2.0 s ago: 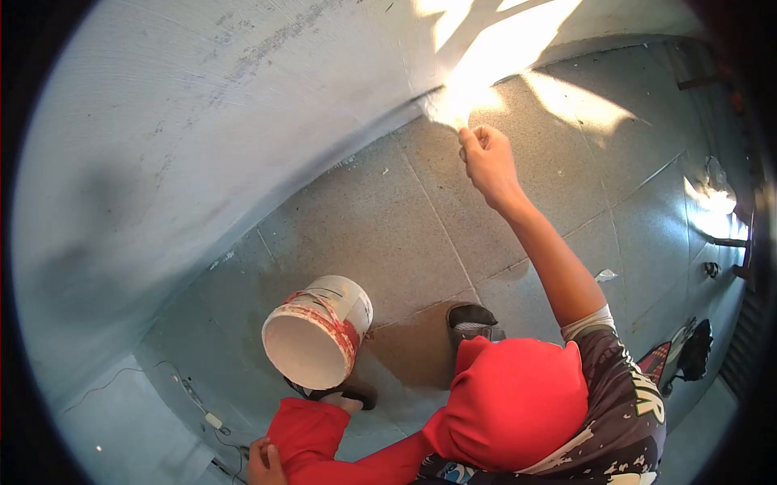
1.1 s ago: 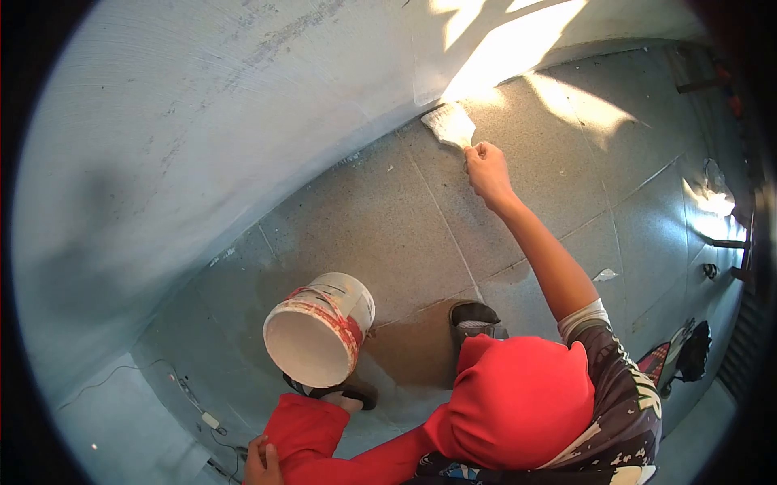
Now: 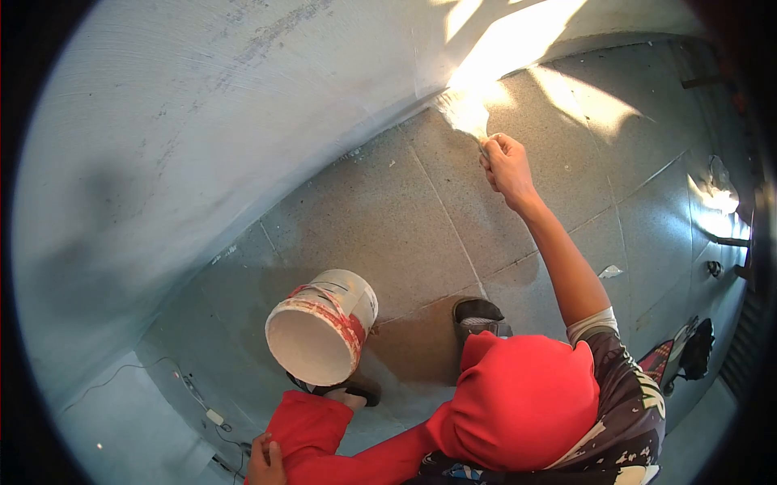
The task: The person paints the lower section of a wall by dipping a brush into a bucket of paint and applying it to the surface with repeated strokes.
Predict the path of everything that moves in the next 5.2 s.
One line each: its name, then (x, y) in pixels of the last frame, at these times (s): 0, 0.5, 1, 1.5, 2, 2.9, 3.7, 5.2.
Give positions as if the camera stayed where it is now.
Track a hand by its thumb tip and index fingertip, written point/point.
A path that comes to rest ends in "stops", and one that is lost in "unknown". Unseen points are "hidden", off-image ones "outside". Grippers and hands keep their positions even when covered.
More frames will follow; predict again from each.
wide white paintbrush: (472, 121) (459, 124) (457, 116) (445, 109) (444, 116) (494, 115) (492, 78) (496, 106)
right hand: (485, 137)/(486, 151) (470, 133)/(472, 144) (466, 131)/(465, 143) (461, 133)/(460, 146) (454, 128)/(457, 146) (505, 128)/(506, 144) (505, 96)/(503, 112) (507, 125)/(506, 138)

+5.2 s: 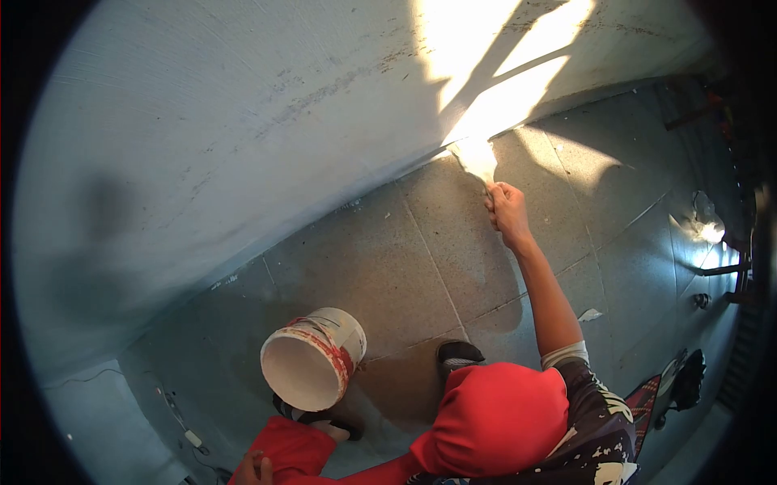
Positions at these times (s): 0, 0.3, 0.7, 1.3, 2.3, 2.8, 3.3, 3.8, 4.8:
wide white paintbrush: (481, 166) (482, 159) (482, 164) (461, 176) (528, 85) (478, 163) outside (412, 196) (300, 357)
left hand: (268, 460)/(261, 452) (267, 460)/(261, 452) (267, 459)/(260, 452) (269, 463)/(262, 455) (272, 457)/(264, 448) (305, 480)/(293, 459) outside/(350, 460) outside/(369, 484) outside
right hand: (490, 183)/(488, 196) (488, 172)/(488, 183) (488, 175)/(488, 189) (467, 185)/(466, 198) (555, 120)/(538, 137) (486, 174)/(483, 189) outside/(577, 8) (447, 210)/(459, 220) (313, 364)/(305, 357)

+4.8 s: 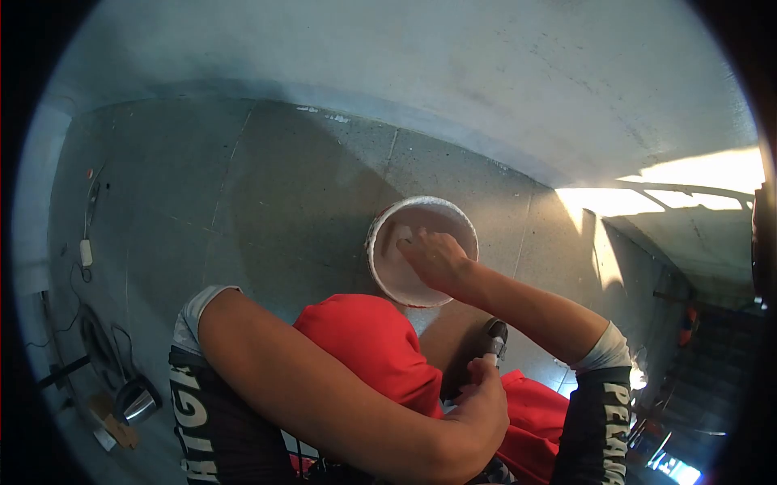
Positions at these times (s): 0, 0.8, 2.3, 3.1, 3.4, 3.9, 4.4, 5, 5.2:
wide white paintbrush: (404, 240) (450, 256) (701, 208) (711, 194) (694, 178) (698, 185) (626, 195) hidden (677, 183)
left hand: (473, 432)/(475, 405) (453, 419)/(469, 392) (482, 421)/(490, 389) (482, 405)/(486, 374) (483, 406)/(487, 372) (478, 415)/(485, 377) (484, 412)/(488, 375) (479, 416)/(482, 381) (481, 418)/(482, 382)
right hand: (419, 255)/(410, 244) (480, 247)/(475, 254) (702, 232)/(695, 240) (713, 210)/(703, 211) (693, 202)/(682, 196) (699, 198)/(690, 199) (625, 210)/(619, 215) unknown

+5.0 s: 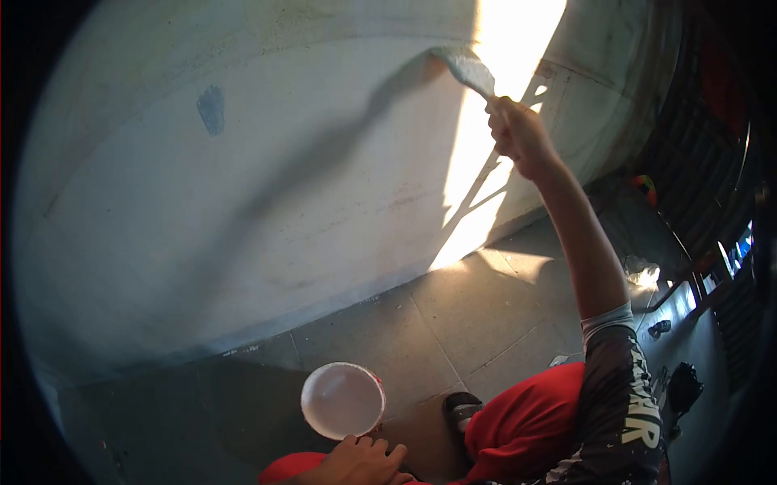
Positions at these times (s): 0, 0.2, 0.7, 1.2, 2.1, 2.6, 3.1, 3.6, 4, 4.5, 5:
wide white paintbrush: (476, 78) (459, 184) (509, 16) (486, 165) (471, 178) outside (434, 200) (450, 11) (429, 267) (471, 194) (411, 325)
left hand: (410, 476)/(396, 455) (410, 477)/(396, 455) (425, 462)/(409, 441) (423, 462)/(410, 441) (423, 457)/(407, 439) (420, 450)/(403, 435) (421, 453)/(404, 439) (416, 456)/(400, 440) (419, 465)/(405, 445) (422, 479)/(411, 459) (425, 473)/(412, 451)
right hand: (494, 102)/(490, 114) (472, 195)/(469, 207) (531, 22)/(527, 33) (506, 165)/(501, 176) (490, 177)/(486, 184) outside/(493, 8) (450, 205)/(447, 211) (470, 26)/(454, 34) (441, 263)/(441, 275) (488, 218)/(492, 218) (438, 330)/(443, 319)

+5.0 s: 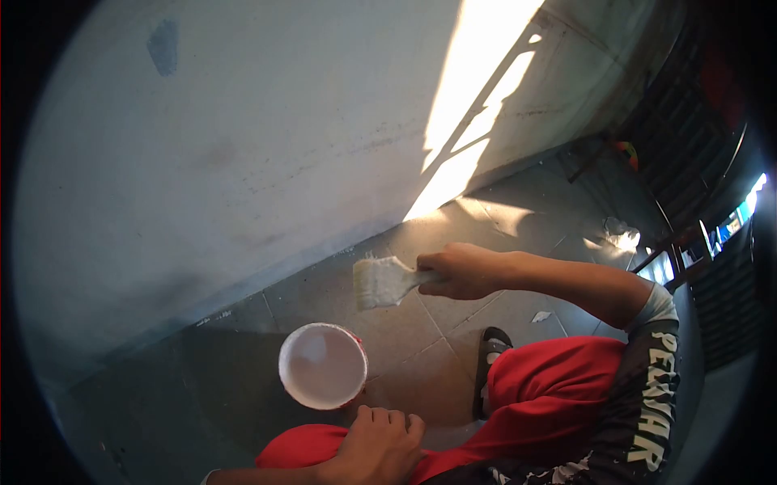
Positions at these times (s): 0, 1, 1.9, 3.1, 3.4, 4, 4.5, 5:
wide white paintbrush: (395, 280) (312, 380) (310, 386) (308, 374) (303, 371) (305, 370) (309, 377) (307, 378)
left hand: (423, 450)/(407, 427) outside/(424, 454) outside/(408, 468) outside/(415, 468) outside/(419, 469) outside/(413, 473) outside/(417, 458) outside/(415, 466)
right hand: (426, 286)/(430, 273) (324, 377)/(327, 378) (322, 376)/(325, 376) (321, 369)/(323, 368) (315, 366)/(317, 366) (325, 370)/(324, 369) (328, 374)/(328, 370) (326, 378)/(330, 370)

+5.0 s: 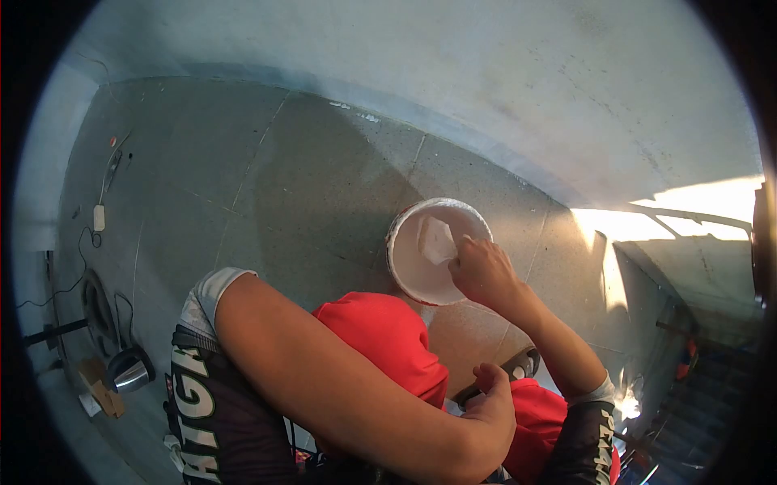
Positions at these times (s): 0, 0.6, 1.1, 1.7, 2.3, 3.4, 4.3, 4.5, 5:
wide white paintbrush: (439, 244) (499, 260) (619, 285) (602, 264) (658, 247) (669, 246) (625, 236) (603, 240) (601, 244)
left hand: (466, 435)/(479, 405) (469, 428)/(480, 403) (526, 380)/(528, 348) (566, 303)/(555, 278) (561, 281)/(548, 259) (420, 318)/(386, 301) (399, 314)/(353, 303) (391, 310)/(345, 299) (385, 312)/(339, 298)
right hand: (460, 261)/(466, 257) (537, 273)/(537, 268) (621, 302)/(616, 311) (599, 275)/(594, 280) (656, 256)/(647, 261) (661, 254)/(653, 260) (622, 246)/(615, 250) (600, 248)/(595, 254) (599, 251)/(596, 258)

